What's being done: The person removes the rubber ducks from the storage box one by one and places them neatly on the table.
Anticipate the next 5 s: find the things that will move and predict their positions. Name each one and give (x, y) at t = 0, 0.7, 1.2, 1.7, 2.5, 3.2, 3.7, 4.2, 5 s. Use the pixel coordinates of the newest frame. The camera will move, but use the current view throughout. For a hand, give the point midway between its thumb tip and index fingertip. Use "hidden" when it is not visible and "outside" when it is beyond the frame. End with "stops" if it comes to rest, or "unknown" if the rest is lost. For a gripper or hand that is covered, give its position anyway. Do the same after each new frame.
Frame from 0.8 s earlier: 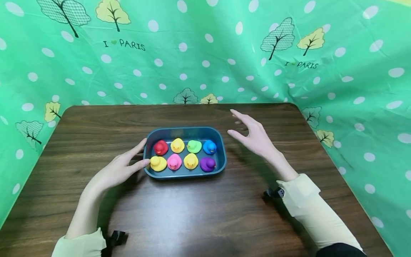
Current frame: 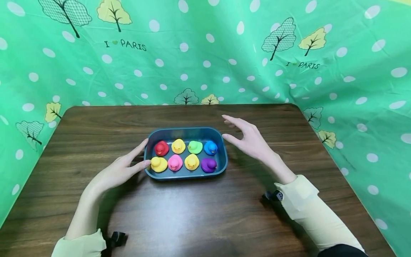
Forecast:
blue rubber duck: (211, 148) (211, 148) (211, 148) (211, 148) (210, 148) (210, 147) (211, 144) (215, 138) (225, 134)
right hand: (229, 126) (220, 137) (217, 144) (215, 147) (215, 148) (215, 147) (217, 143) (221, 139) (231, 133)

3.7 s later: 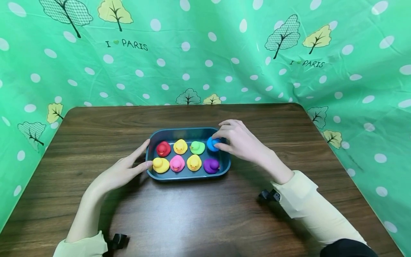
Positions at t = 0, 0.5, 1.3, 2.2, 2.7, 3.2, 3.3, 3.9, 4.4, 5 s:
blue rubber duck: (214, 144) (218, 138) (228, 134) (235, 134) (237, 136) stops
right hand: (220, 144) (224, 139) (234, 133) (242, 132) (243, 133) (242, 135) (242, 136) (241, 138) (241, 138) (243, 134)

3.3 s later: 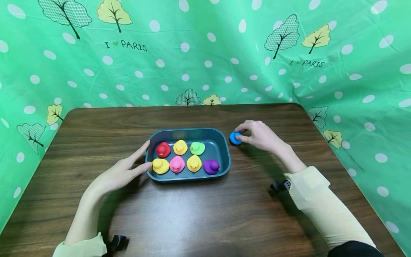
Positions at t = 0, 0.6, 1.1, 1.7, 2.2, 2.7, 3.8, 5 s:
right hand: (242, 136) (241, 138) (241, 138) (243, 134) (242, 129) (239, 127) (227, 139) (217, 159)

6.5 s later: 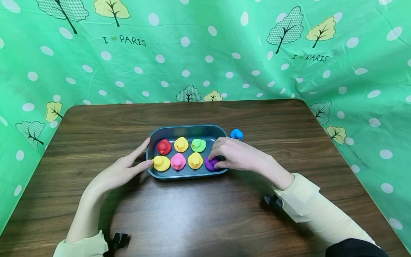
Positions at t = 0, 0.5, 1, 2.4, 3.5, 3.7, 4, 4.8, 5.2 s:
purple rubber duck: (212, 163) (210, 159) (212, 148) (234, 130) (249, 128) (252, 129) (253, 132) (252, 135) (252, 135)
right hand: (218, 165) (216, 161) (218, 151) (240, 132) (256, 128) (259, 129) (259, 130) (259, 134) (258, 134)

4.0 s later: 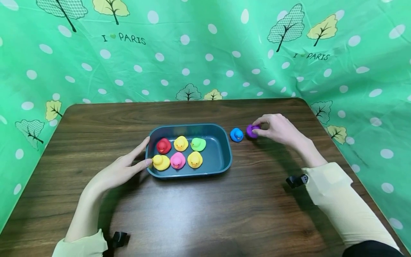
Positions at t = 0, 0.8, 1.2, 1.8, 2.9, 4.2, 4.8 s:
right hand: (260, 129) (259, 133) (258, 134) (258, 133) (258, 125) (206, 142) (198, 159)

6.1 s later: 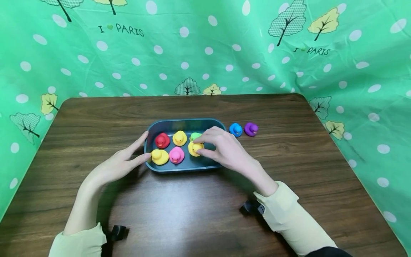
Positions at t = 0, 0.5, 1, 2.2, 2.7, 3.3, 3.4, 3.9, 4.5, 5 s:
yellow rubber duck: (196, 148) (210, 137) (235, 133) (250, 133) (245, 138) (240, 143) (239, 145) stops
right hand: (200, 149) (218, 138) (245, 133) (259, 132) (254, 136) (247, 142) (247, 143) (245, 145) (245, 145) (251, 139)

